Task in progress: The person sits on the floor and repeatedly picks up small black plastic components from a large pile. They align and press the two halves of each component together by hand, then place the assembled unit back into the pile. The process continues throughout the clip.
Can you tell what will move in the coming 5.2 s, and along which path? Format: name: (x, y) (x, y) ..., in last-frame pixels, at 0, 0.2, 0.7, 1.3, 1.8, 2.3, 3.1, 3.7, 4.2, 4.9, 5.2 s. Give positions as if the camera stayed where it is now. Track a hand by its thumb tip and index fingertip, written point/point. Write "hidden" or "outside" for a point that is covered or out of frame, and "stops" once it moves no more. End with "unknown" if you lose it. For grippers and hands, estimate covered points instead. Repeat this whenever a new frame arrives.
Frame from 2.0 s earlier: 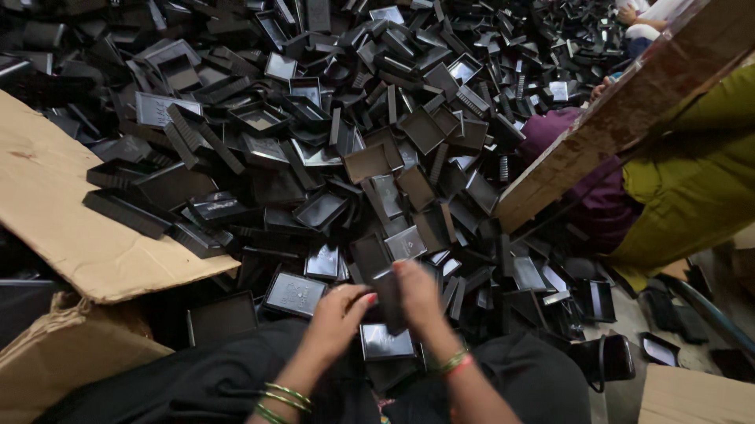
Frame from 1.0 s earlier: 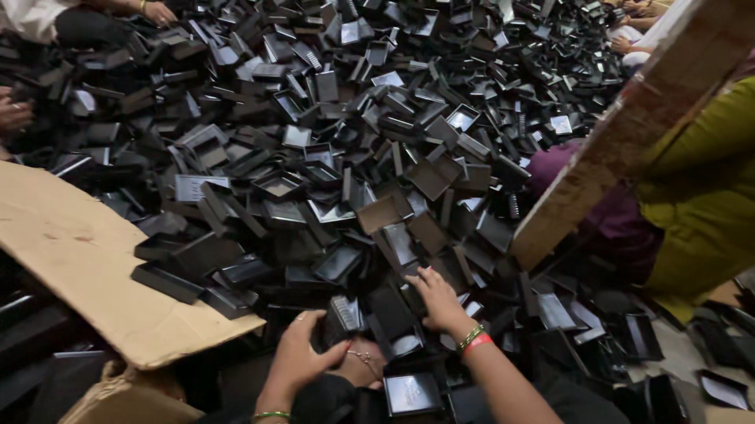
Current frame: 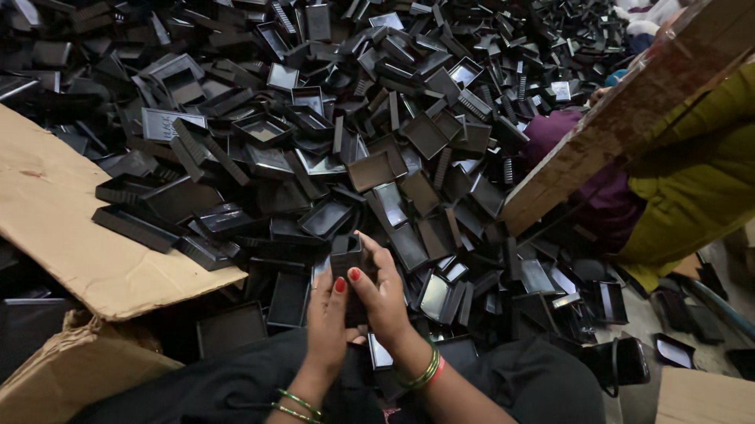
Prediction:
ribbed black plastic case half: (341, 278) (339, 278) (367, 284) (509, 289) hidden hidden hidden hidden hidden hidden hidden
black plastic case half: (357, 269) (354, 271) (374, 296) (515, 292) hidden hidden hidden hidden hidden hidden hidden
black plastic case half: hidden hidden hidden hidden (281, 257) (330, 273) (330, 277) (346, 277) (478, 287) hidden hidden
black plastic case half: (377, 268) (377, 268) (377, 268) (377, 268) (377, 268) (381, 255) (359, 275) (359, 270) (487, 283) hidden hidden
ribbed black plastic case half: (203, 251) (203, 251) (203, 251) (203, 251) (203, 251) (203, 251) (203, 251) (203, 251) (203, 251) (227, 255) (256, 249)
black plastic case half: hidden hidden hidden hidden hidden hidden (396, 282) (396, 282) (396, 282) (383, 282) (401, 264)
left hand: (336, 283)/(345, 263) (340, 287)/(346, 269) (363, 296)/(357, 276) (308, 267)/(297, 250) (273, 264)/(265, 248) (312, 278)/(323, 277) (327, 280)/(346, 272) (348, 287)/(347, 284) (329, 293)/(309, 266) (230, 270)/(197, 250) (274, 269)/(224, 255)
right hand: (353, 272)/(357, 237) (365, 267)/(358, 242) (391, 255)/(371, 269) (561, 269)/(517, 266) (631, 299)/(597, 278) (380, 270)/(389, 263) (354, 297)/(361, 251) (370, 279)/(372, 251) (507, 270)/(489, 271) (382, 279)/(394, 267) (400, 263)/(406, 257)

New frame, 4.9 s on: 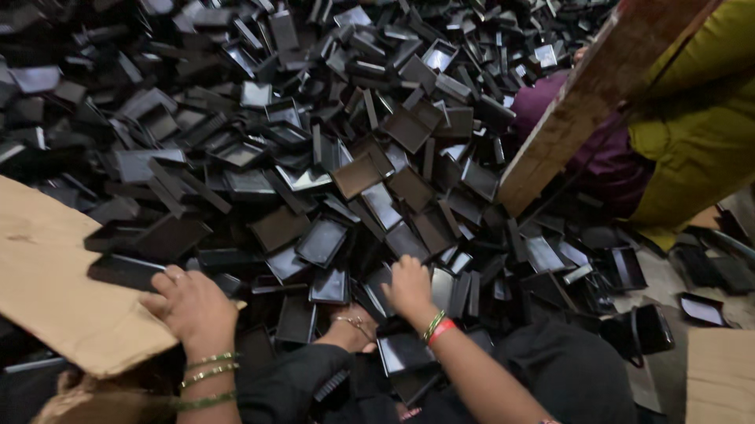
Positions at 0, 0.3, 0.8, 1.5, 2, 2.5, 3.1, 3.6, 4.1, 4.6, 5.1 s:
ribbed black plastic case half: (222, 285) (243, 277) (364, 285) (368, 284) (362, 298) (477, 281) hidden hidden hidden hidden hidden
black plastic case half: (381, 289) (394, 268) (390, 288) (383, 289) (374, 300) (484, 282) hidden hidden hidden hidden hidden
ribbed black plastic case half: hidden hidden hidden hidden hidden hidden (288, 271) (319, 278) (365, 295) (344, 286) (344, 278)
black plastic case half: hidden hidden hidden hidden hidden hidden (368, 286) (341, 266) (368, 272) (361, 284) (353, 280)
left hand: (228, 299)/(191, 285) (267, 294)/(214, 288) (381, 310)/(368, 283) (382, 332)/(372, 294) (361, 308)/(358, 301) (350, 292)/(340, 279) (274, 291)/(265, 279) (294, 264)/(313, 259) (366, 296)/(331, 264) (334, 287)/(338, 259) (339, 291)/(341, 265)
right hand: (384, 282)/(395, 268) (399, 264)/(405, 257) (405, 263)/(378, 246) (373, 298)/(368, 250) (361, 323)/(371, 263) (513, 261)/(496, 258) (360, 266)/(350, 231) (357, 255)/(342, 241) (375, 274)/(362, 247) (365, 281)/(363, 243) (367, 286)/(357, 245)

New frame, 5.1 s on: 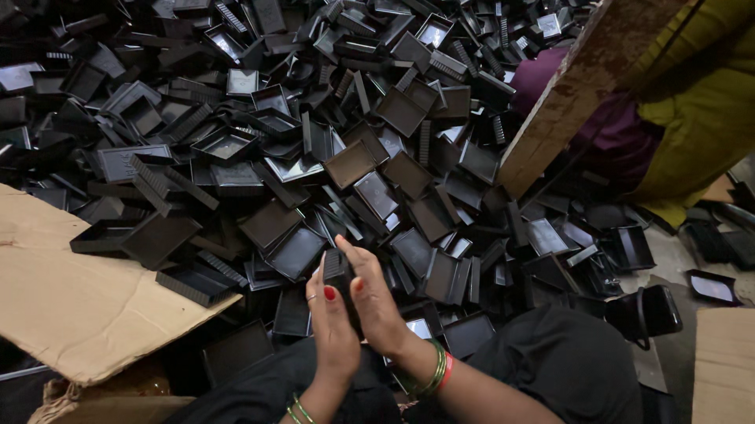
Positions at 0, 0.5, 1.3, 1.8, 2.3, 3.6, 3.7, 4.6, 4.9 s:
ribbed black plastic case half: (334, 273) (368, 283) hidden hidden hidden hidden hidden hidden hidden
black plastic case half: (343, 276) (377, 281) hidden hidden hidden hidden hidden hidden hidden
ribbed black plastic case half: (195, 284) (195, 284) (217, 288) (285, 270) (316, 291) (293, 270) (293, 268) (299, 267) (315, 263)
black plastic case half: hidden hidden (345, 255) (327, 240) (326, 252) (320, 268) (320, 266) (322, 264) (337, 260)
left hand: (329, 287)/(332, 259) (381, 288)/(369, 284) (222, 303)/(202, 303) (266, 259)/(260, 265) (300, 273)/(298, 269) (290, 271)/(304, 247) (300, 267)/(302, 244) (291, 264)/(310, 240) (332, 266)/(320, 239)
right hand: (357, 282)/(347, 239) (385, 256)/(389, 266) (343, 275)/(338, 240) (338, 246)/(333, 228) (335, 250)/(342, 236) (310, 292)/(319, 234) (317, 285)/(319, 233) (315, 280)/(320, 231) (355, 248)/(337, 231)

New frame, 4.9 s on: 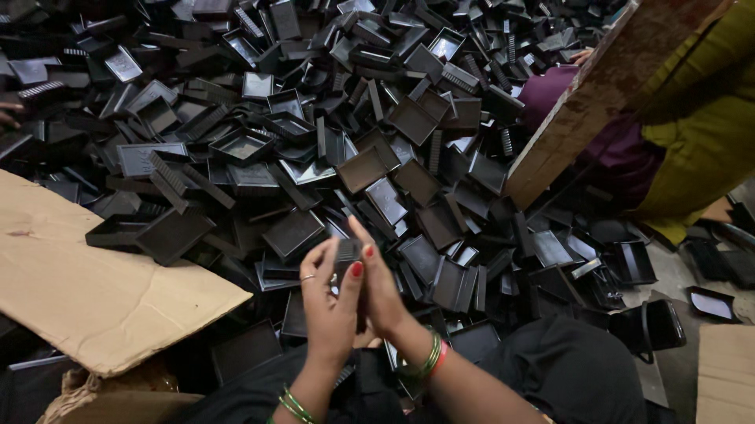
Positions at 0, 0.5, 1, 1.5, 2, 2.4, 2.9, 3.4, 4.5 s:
ribbed black plastic case half: (346, 261) (388, 276) hidden hidden hidden hidden hidden hidden hidden
black plastic case half: (354, 261) (398, 274) hidden hidden hidden hidden hidden hidden hidden
black plastic case half: (293, 233) (293, 233) (293, 233) (250, 259) (295, 245) stops
black plastic case half: hidden hidden hidden hidden (382, 254) (369, 275) (348, 270) stops
ribbed black plastic case half: hidden hidden hidden hidden hidden (286, 284) (328, 282) (332, 273) (339, 267)
left hand: (351, 267)/(338, 241) (392, 288)/(383, 278) (294, 284)/(273, 265) (259, 263)/(239, 265) (293, 292)/(281, 302) (299, 296)/(283, 300) (337, 280)/(325, 268) (339, 276)/(325, 247) (346, 277)/(328, 245)
right hand: (372, 250)/(354, 233) (415, 247)/(409, 253) (741, 264)/(710, 248) (304, 289)/(301, 244) (367, 268)/(372, 249) (378, 275)/(361, 277) (357, 279)/(350, 262) (356, 284)/(357, 250) (358, 289)/(358, 248)

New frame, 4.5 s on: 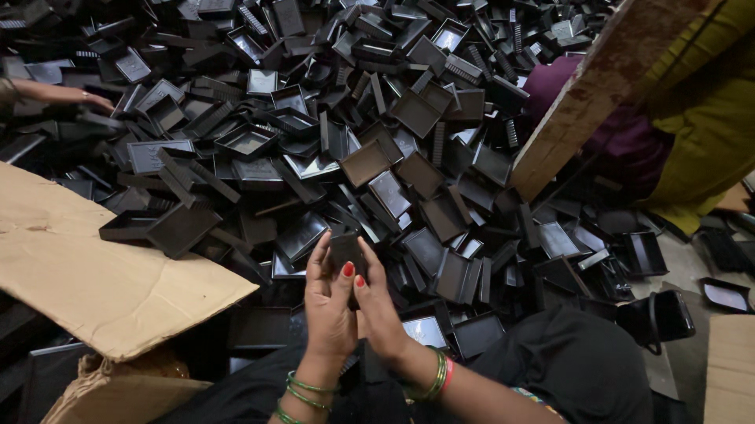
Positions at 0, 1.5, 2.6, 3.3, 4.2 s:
black plastic case half: hidden (276, 262) (345, 336) (315, 293) (349, 294)
black plastic case half: hidden (367, 228) (381, 235) (327, 292) (358, 291)
left hand: (347, 267)/(330, 236) (290, 275)/(272, 249) (342, 334)/(333, 325) (283, 274)/(313, 262) (340, 290)/(339, 286)
right hand: (359, 279)/(359, 239) (388, 224)/(381, 220) (377, 237)/(370, 220) (312, 321)/(323, 260) (361, 263)/(361, 261)

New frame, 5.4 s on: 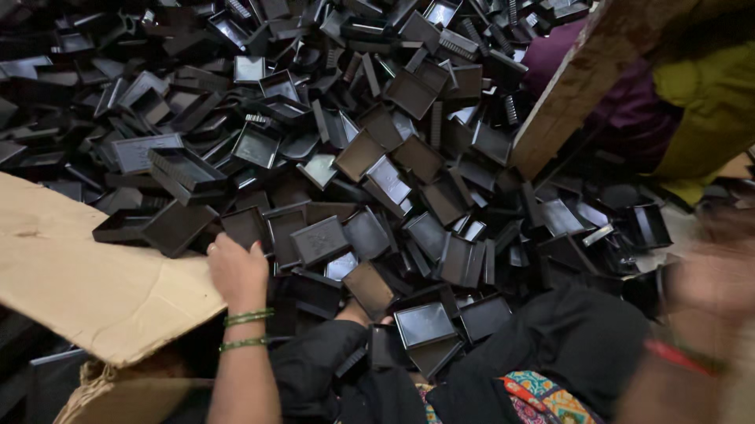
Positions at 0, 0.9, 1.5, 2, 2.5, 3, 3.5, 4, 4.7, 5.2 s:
ribbed black plastic case half: hidden (291, 233) (295, 262) (333, 262) (353, 258) (357, 258) (398, 268) hidden hidden hidden
black plastic case half: hidden hidden (388, 250) (353, 263) (362, 255) (367, 255) (407, 265) hidden hidden hidden
ribbed black plastic case half: hidden hidden (311, 247) (311, 247) (311, 247) (311, 247) (311, 247) (313, 242) (342, 234) (368, 256)
black plastic case half: hidden hidden hidden (407, 263) (407, 263) (407, 263) (407, 263) (407, 263) (401, 264) (388, 272)
left hand: (261, 237)/(225, 233) (313, 240)/(271, 221) (296, 248)/(302, 249) (335, 262)/(336, 254) (369, 263)/(344, 248) (372, 268)/(353, 244) (409, 287)/(396, 277) (329, 249)/(283, 232) (370, 254)/(342, 239) (377, 265)/(370, 246)
right hand: outside/(748, 203) (391, 216)/(414, 201) (386, 243)/(385, 237) (350, 282)/(351, 246) (378, 238)/(362, 228) (386, 239)/(353, 227) (420, 236)/(416, 241) unknown

